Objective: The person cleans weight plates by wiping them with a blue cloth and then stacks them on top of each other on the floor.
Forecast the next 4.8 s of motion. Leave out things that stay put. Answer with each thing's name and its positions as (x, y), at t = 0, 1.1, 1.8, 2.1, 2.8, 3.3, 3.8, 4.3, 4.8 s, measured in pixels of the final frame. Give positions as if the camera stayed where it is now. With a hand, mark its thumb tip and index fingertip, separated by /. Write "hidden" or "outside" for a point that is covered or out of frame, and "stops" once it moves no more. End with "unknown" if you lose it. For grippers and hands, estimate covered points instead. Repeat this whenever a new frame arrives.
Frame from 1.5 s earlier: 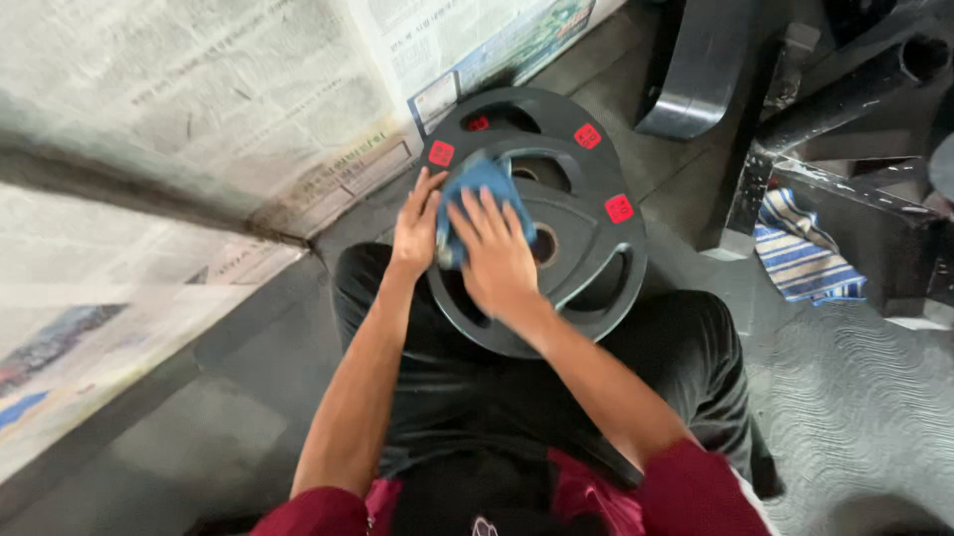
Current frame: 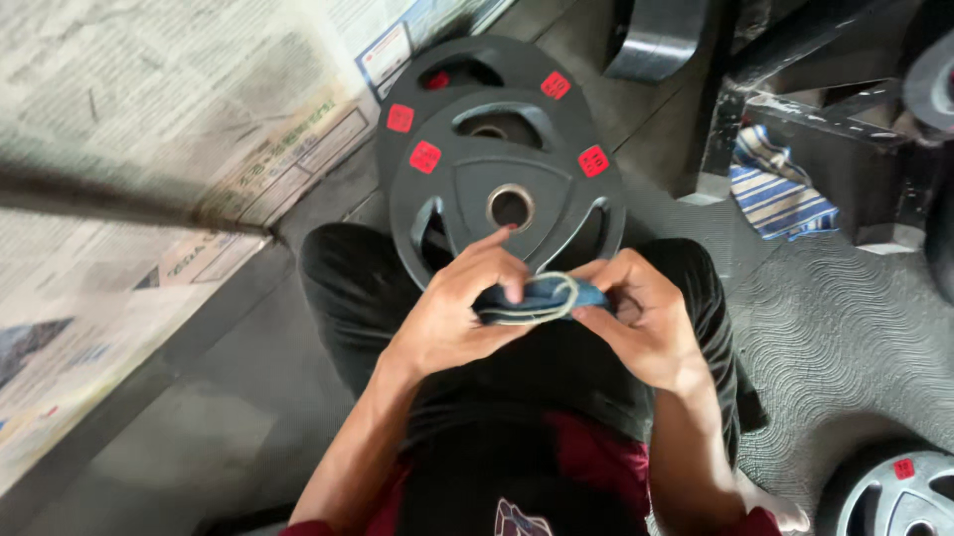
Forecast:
blue cloth with pale edging: (537, 298) (524, 315) (507, 264) (523, 272) (505, 224) (511, 237) (523, 373) (530, 321) (540, 437)
left hand: (544, 318)/(518, 301) (509, 324)/(488, 285) (534, 285)/(530, 257) (538, 315)/(523, 257) (399, 270)/(389, 258) (450, 228)/(441, 217) (430, 427)/(423, 420) (430, 384)/(426, 373) (387, 501)/(419, 497)
right hand: (570, 312)/(590, 295) (554, 360)/(566, 349) (487, 341)/(544, 271) (554, 291)/(536, 285) (617, 249)/(627, 235) (580, 226)/(583, 213) (645, 413)/(648, 409) (653, 337)/(654, 322) (735, 456)/(729, 455)

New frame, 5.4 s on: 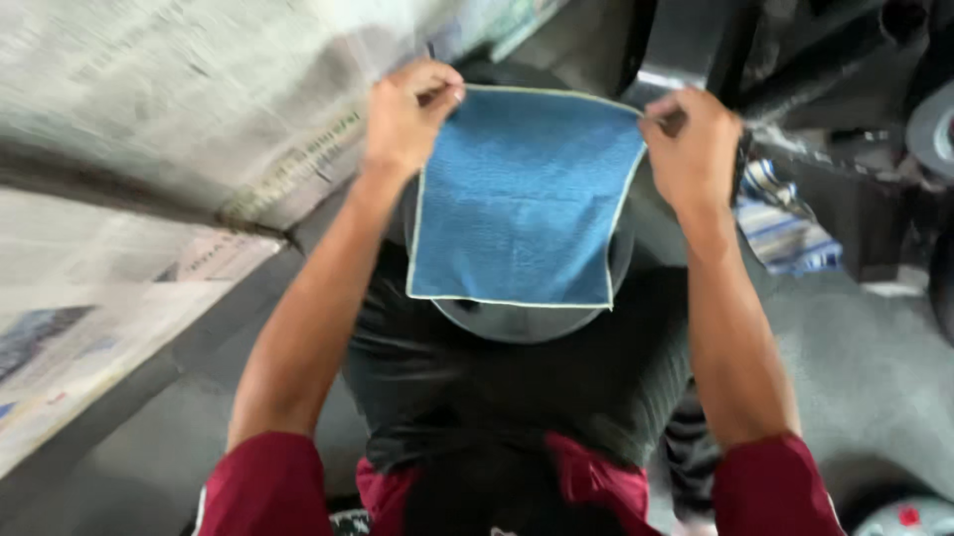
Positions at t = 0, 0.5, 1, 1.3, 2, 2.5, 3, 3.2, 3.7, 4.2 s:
blue cloth with pale edging: (522, 197) (523, 226) (522, 240) (524, 245) (524, 248) (591, 272) (649, 297) (634, 307) (616, 271) (620, 276)
left hand: (468, 94)/(467, 88) (436, 246)/(453, 242) (434, 271)/(445, 277) (437, 284)/(442, 291) (434, 286)/(436, 280) (560, 304)/(547, 280) (613, 279)/(624, 260) (586, 256)/(616, 253) (619, 280)/(620, 259) (610, 283)/(613, 275)
right hand: (644, 127)/(648, 123) (609, 271)/(610, 266) (606, 295)/(609, 293) (605, 306)/(606, 299) (623, 283)/(618, 283) (643, 256)/(646, 255) (693, 228)/(695, 219) (646, 265)/(673, 232) (629, 278)/(655, 253) (640, 268)/(656, 260)

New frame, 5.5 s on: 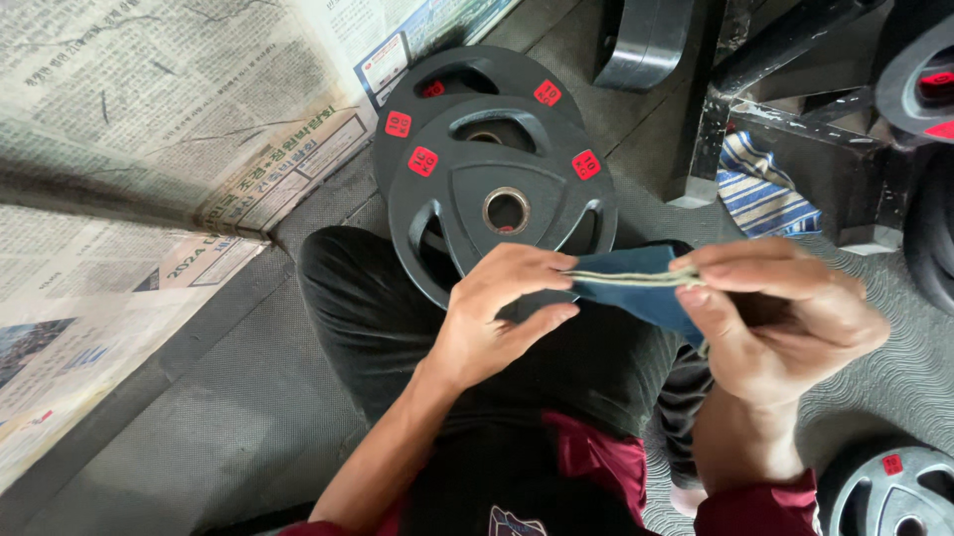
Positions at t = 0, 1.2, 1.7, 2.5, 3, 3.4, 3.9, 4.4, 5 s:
blue cloth with pale edging: (634, 283) (645, 276) (650, 281) (642, 278) (648, 320) (640, 291) (639, 325) (628, 322) (611, 314)
left hand: (575, 309)/(569, 285) (545, 319)/(542, 311) (562, 311)/(553, 272) (564, 301)/(558, 281) (552, 304)/(558, 305) (566, 298)/(574, 300) (601, 333)/(588, 304) (540, 320)/(561, 332) (558, 301)/(552, 289)
right hand: (687, 275)/(713, 275) (748, 281)/(783, 292) (729, 311)/(766, 319) (769, 322)/(808, 328) (754, 317)/(794, 322) (740, 327)/(774, 335) (722, 328)/(754, 331) (722, 325)/(758, 328) (698, 326)/(721, 327)

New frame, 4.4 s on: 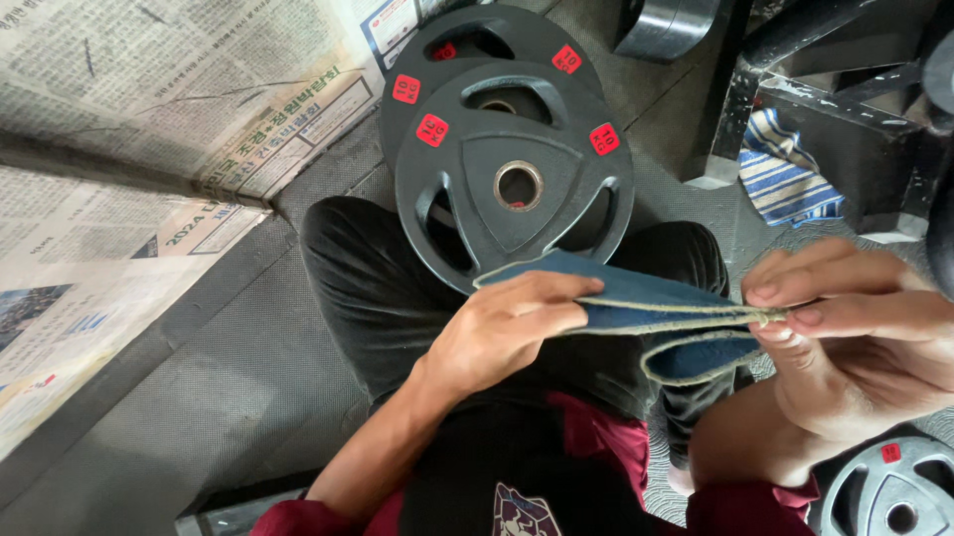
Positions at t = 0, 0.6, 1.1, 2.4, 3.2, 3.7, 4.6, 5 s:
blue cloth with pale edging: (656, 310) (639, 301) (654, 315) (747, 289) (752, 287) (736, 284) (543, 200) (502, 150)
left hand: (559, 303)/(582, 316) (581, 284)/(575, 271) (579, 290)/(576, 277) (534, 300)/(522, 316) (533, 302)/(544, 297) (506, 288)/(498, 285) (406, 154)/(378, 119) (382, 152)/(398, 130)
right hand: (761, 317)/(801, 322) (736, 318)/(761, 319) (732, 322)/(763, 325) (952, 299)/(906, 276) (946, 289)/(925, 267) (941, 274)/(915, 269) (563, 180)/(590, 147) (447, 174)/(466, 116)

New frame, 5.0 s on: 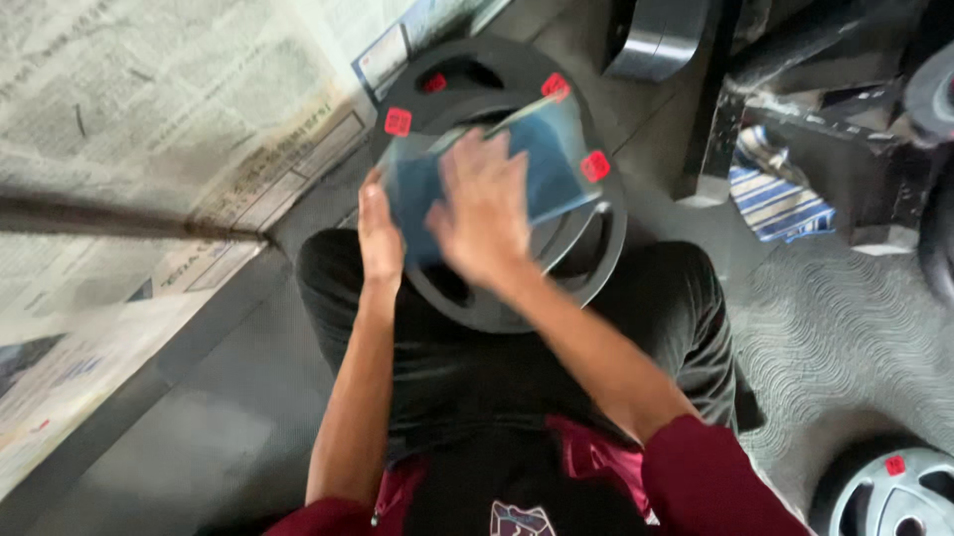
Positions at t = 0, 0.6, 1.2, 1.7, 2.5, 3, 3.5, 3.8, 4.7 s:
blue cloth with pale edging: (492, 179) (481, 263) (468, 226) (527, 267) (559, 228) (507, 157) (576, 242) (576, 224) (563, 142)
left hand: (372, 183)/(388, 160) (373, 183)/(393, 159) (381, 183)/(397, 162) (416, 193)/(395, 165) (441, 200)/(401, 165) (402, 191)/(392, 169) (407, 190)/(396, 168) (403, 186)/(395, 166) (397, 194)/(389, 169)
right hand: (438, 204)/(455, 147) (435, 313)/(435, 263) (410, 263)/(418, 207) (491, 306)/(495, 254) (509, 255)/(530, 201) (467, 178)/(481, 125) (562, 257)/(603, 221) (593, 227)/(634, 194) (539, 138)/(545, 94)

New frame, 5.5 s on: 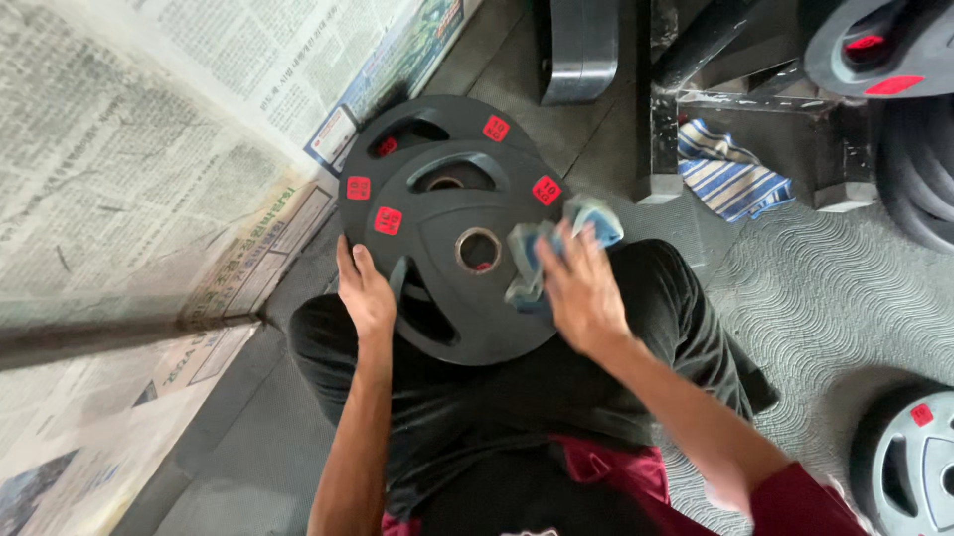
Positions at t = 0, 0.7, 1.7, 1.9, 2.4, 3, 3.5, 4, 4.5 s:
blue cloth with pale edging: (560, 250) (453, 301) (406, 297) (379, 302) (441, 330) (412, 301) (409, 300) (492, 334) (386, 355)
left hand: (360, 242)/(346, 228) (364, 240)/(364, 223) (422, 314)/(398, 285) (411, 303)/(392, 276) (459, 332)/(451, 320) (401, 314)/(380, 295) (384, 316)/(397, 310) (517, 379)/(498, 377) (378, 287)/(357, 280)
right hand: (543, 278)/(533, 238) (446, 356)/(419, 335) (411, 258)/(393, 206) (380, 358)/(351, 297) (392, 294)/(391, 295) (431, 292)/(424, 249) (420, 361)/(396, 312) (465, 272)/(459, 261) (399, 364)/(401, 326)

